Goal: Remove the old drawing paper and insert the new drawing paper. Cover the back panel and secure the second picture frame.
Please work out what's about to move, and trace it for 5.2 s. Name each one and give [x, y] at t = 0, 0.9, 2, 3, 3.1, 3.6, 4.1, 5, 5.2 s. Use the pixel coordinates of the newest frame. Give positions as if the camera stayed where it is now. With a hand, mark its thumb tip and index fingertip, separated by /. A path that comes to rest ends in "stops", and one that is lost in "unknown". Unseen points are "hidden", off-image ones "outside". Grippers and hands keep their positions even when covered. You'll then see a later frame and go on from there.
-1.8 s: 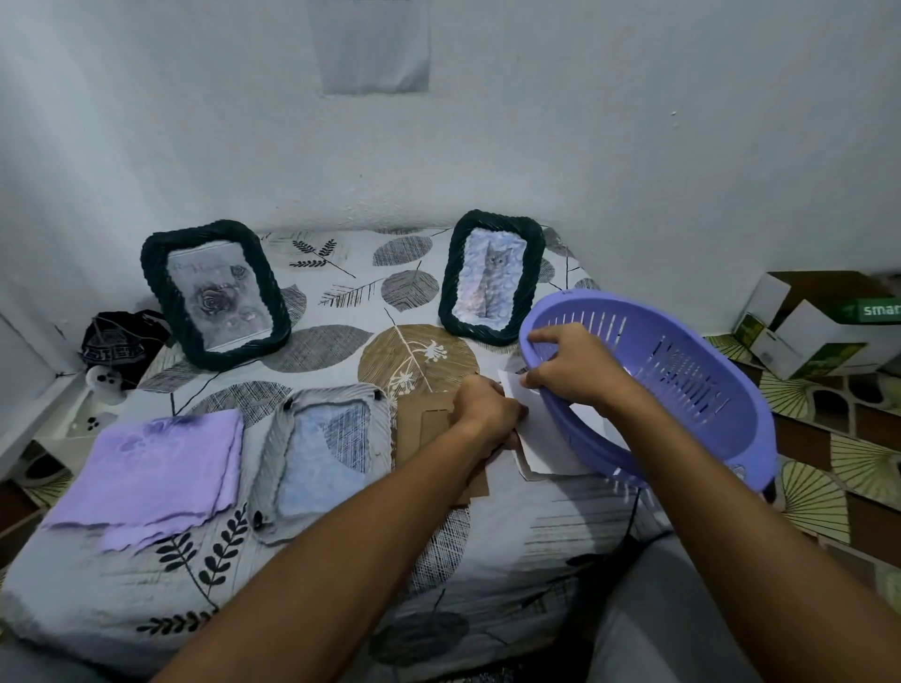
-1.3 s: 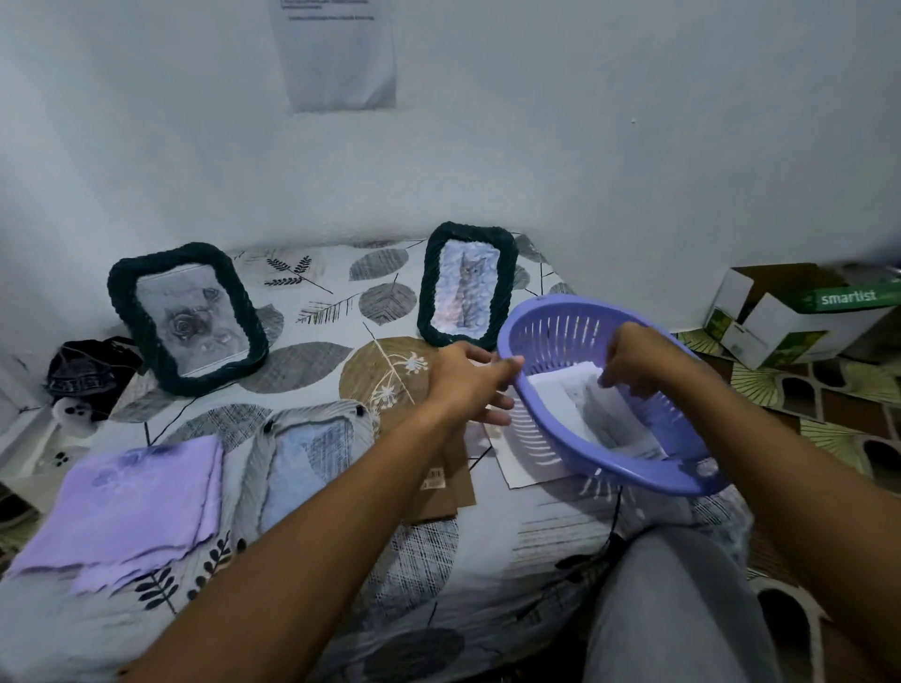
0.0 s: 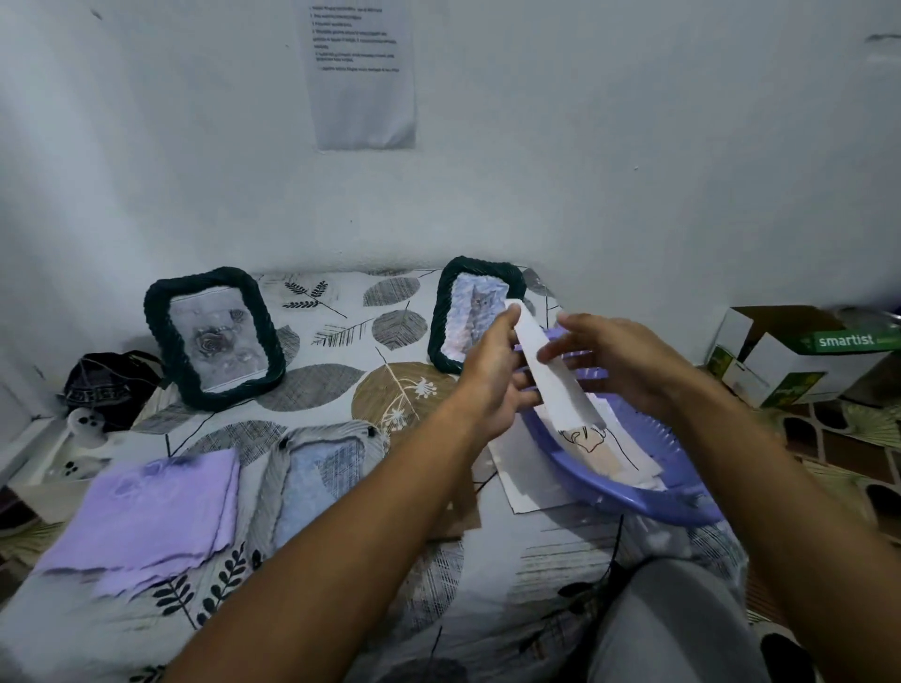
cat drawing paper: [552, 372] [316, 462] [307, 492] [307, 494] [307, 494] [306, 492] [298, 457] [298, 537] [298, 537]
brown cardboard back panel: [456, 510] [456, 510] [456, 510] [456, 510] [456, 510] [456, 510] [451, 485] [454, 466] [450, 440]
left hand: [523, 313]/[547, 332] [295, 457]/[289, 419] [284, 533]/[298, 456] [284, 541]/[296, 455] [285, 540]/[298, 454] [280, 541]/[300, 452] [383, 544]/[390, 454] [433, 528]/[428, 446] [414, 444]/[411, 404]
right hand: [554, 317]/[538, 355] [354, 469]/[357, 454] [337, 529]/[341, 458] [336, 534]/[341, 461] [336, 535]/[341, 462] [336, 533]/[341, 459] [432, 461]/[435, 450] [448, 462]/[455, 440] [444, 439]/[450, 417]

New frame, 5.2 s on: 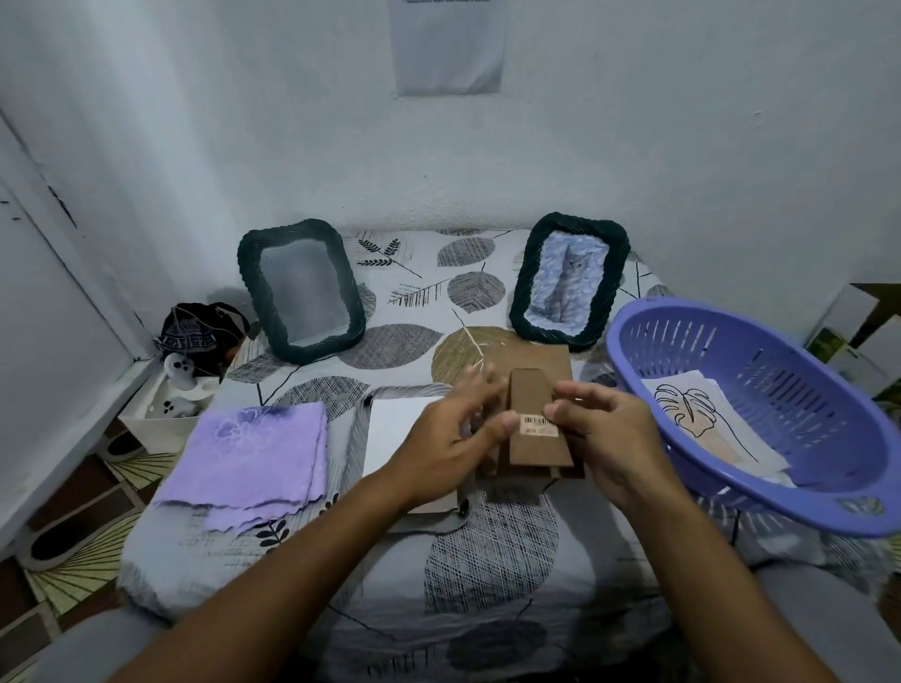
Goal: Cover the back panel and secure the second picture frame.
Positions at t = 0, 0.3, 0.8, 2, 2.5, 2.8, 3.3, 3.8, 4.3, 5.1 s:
brown cardboard back panel: [532, 411] [496, 375] [413, 440] [408, 444] [406, 452] [405, 457] [405, 459] [406, 460] [406, 459] [414, 461]
gray picture frame: [359, 448] [359, 448] [359, 448] [359, 448] [359, 448] [359, 448] [359, 448] [359, 448] [405, 528] [411, 465]
left hand: [520, 414]/[507, 371] [455, 369]/[458, 340] [384, 429]/[386, 419] [377, 435]/[370, 427] [378, 441]/[369, 427] [380, 445]/[372, 440] [380, 448]/[369, 450] [384, 446]/[371, 433] [377, 492]/[385, 433] [362, 412]/[361, 406]
right hand: [542, 411]/[548, 388] [512, 374]/[523, 345] [421, 445]/[442, 394] [414, 448]/[427, 420] [409, 458]/[438, 423] [407, 459]/[437, 428] [408, 466]/[437, 441] [408, 467]/[438, 441] [443, 489]/[440, 423] [473, 438]/[475, 438]

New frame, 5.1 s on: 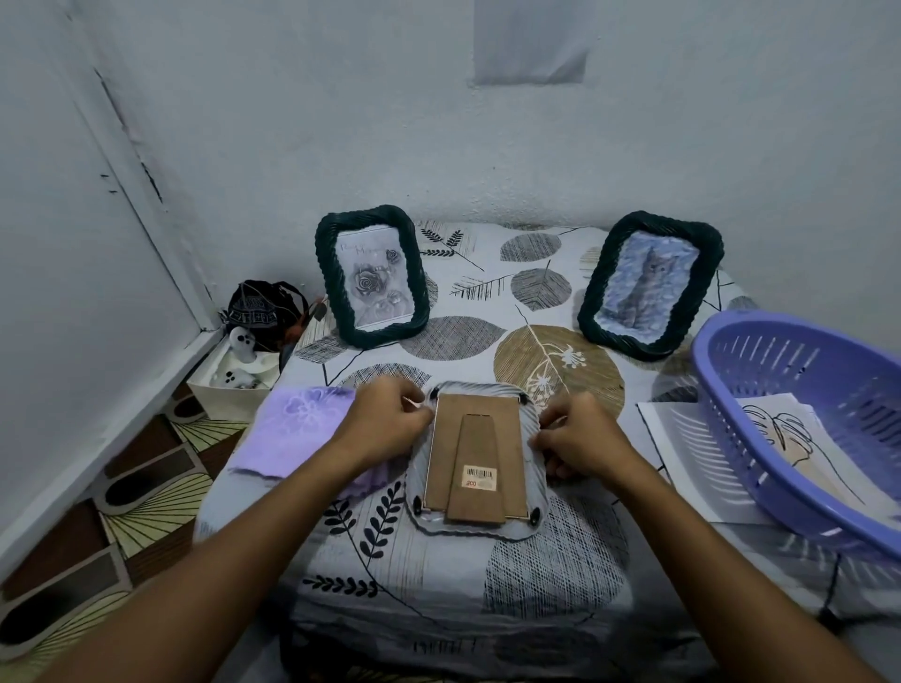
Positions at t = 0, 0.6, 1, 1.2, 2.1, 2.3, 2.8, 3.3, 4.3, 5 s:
brown cardboard back panel: [477, 458] [508, 478] stops
gray picture frame: [476, 462] [508, 482] stops
left hand: [427, 403]/[425, 397] [447, 412]/[456, 407] [451, 414]/[460, 402] [452, 416]/[460, 404] [457, 410]/[460, 404] [458, 408]/[460, 403] [456, 431]/[455, 425] [479, 556]/[448, 517] [484, 551]/[457, 508] [487, 549]/[461, 513]
right hand: [537, 440]/[540, 441] [564, 415]/[550, 402] [550, 419]/[535, 405] [548, 418]/[536, 405] [540, 410]/[536, 408] [539, 411]/[535, 409] [554, 434]/[549, 423] [549, 552]/[569, 526] [534, 546]/[558, 508] [534, 549]/[552, 510]

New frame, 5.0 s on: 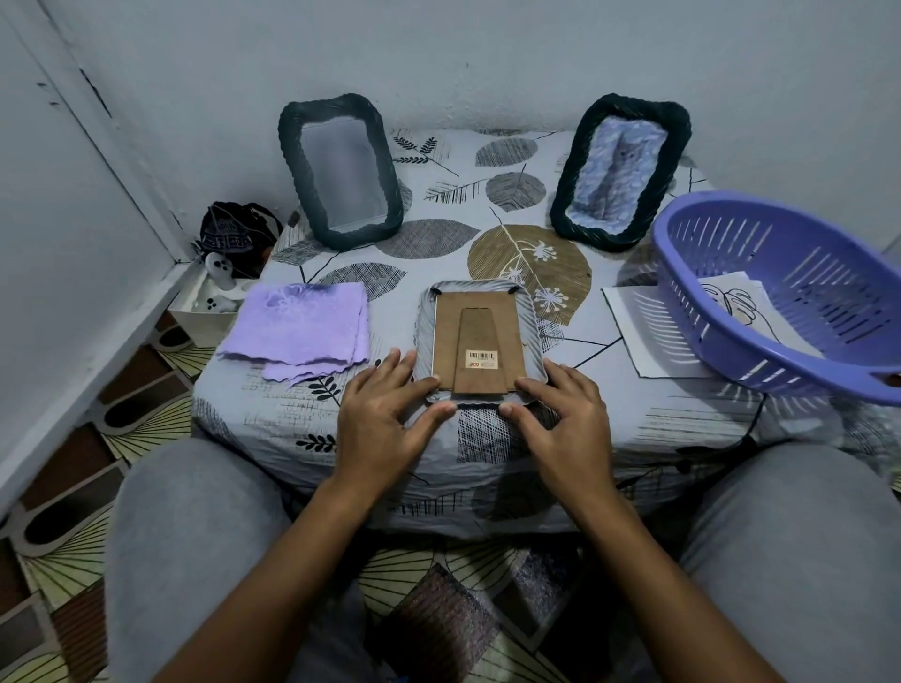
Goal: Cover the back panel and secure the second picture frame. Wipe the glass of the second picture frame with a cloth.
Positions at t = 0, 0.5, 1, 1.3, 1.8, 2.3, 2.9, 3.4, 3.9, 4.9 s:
cat drawing paper: hidden hidden hidden hidden [508, 215] [501, 273] [499, 284] [450, 250] stops
brown cardboard back panel: [477, 342] [479, 342] [487, 290] [524, 264] hidden hidden hidden hidden hidden hidden
gray picture frame: [477, 344] [479, 344] [493, 284] [489, 166] [500, 261] [496, 305] [498, 307] [479, 297] stops
lilac cleaning cloth: [300, 328] [300, 328] [300, 328] [300, 328] [300, 328] [300, 328] [300, 328] [323, 331] [317, 322] [537, 282]
left hand: [458, 401]/[437, 382] [450, 366]/[429, 351] [458, 264]/[450, 270] [495, 149]/[497, 179] [437, 225]/[462, 233] [437, 268]/[442, 292] [455, 259]/[448, 298] [281, 262]/[298, 285] [251, 249]/[304, 285] [477, 373]/[445, 284]
right hand: [502, 405]/[519, 374] [532, 365]/[541, 340] [537, 276]/[537, 251] [493, 205]/[498, 173] [556, 243]/[539, 253] [546, 305]/[546, 299] [554, 304]/[554, 312] [371, 296]/[368, 304] [308, 285]/[323, 292] [460, 262]/[487, 275]

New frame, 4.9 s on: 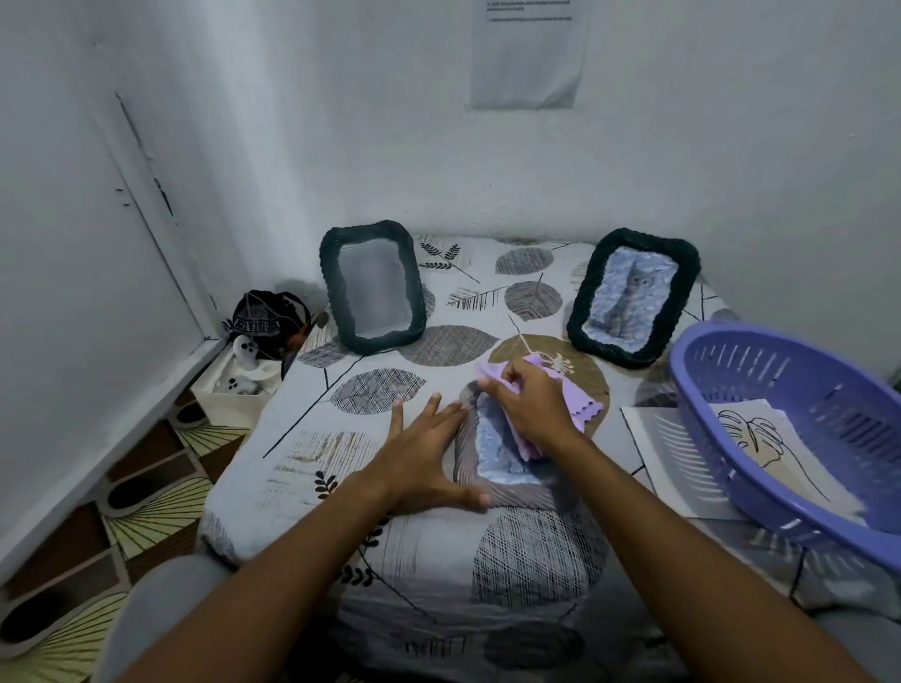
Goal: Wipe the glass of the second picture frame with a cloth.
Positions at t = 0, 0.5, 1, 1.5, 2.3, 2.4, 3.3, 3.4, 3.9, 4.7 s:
lilac cleaning cloth: [556, 401] [532, 390] [536, 419] [531, 410] [570, 435] [573, 426] [582, 451] [586, 461] [582, 428] [577, 423]
right hand: [480, 379]/[506, 393] [470, 421]/[478, 381] [487, 455]/[478, 421] [473, 449]/[474, 408] [534, 477]/[530, 452] [528, 459]/[525, 435] [526, 488]/[526, 445] [527, 504]/[528, 458] [513, 435]/[525, 422] [505, 425]/[532, 429]

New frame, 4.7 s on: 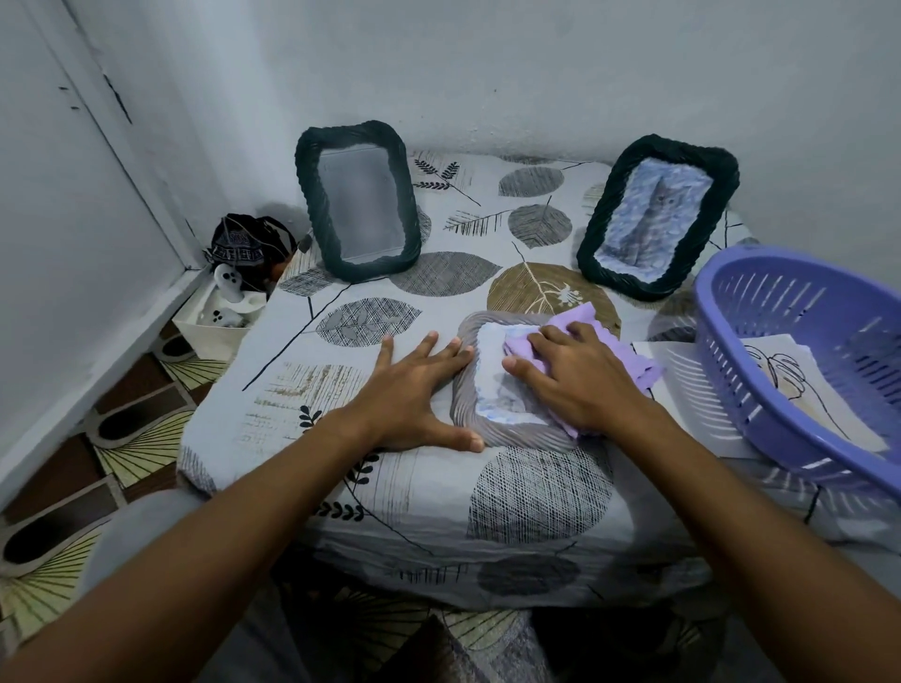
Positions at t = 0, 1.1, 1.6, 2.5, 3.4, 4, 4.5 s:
lilac cleaning cloth: [588, 355] [549, 340] [569, 341] [542, 359] [543, 368] [587, 346] [592, 393]
right hand: [508, 358]/[535, 363] [478, 354]/[480, 332] [495, 356]/[512, 323] [489, 413]/[477, 363] [505, 421]/[486, 377] [530, 356]/[531, 334] [542, 430]/[527, 383]

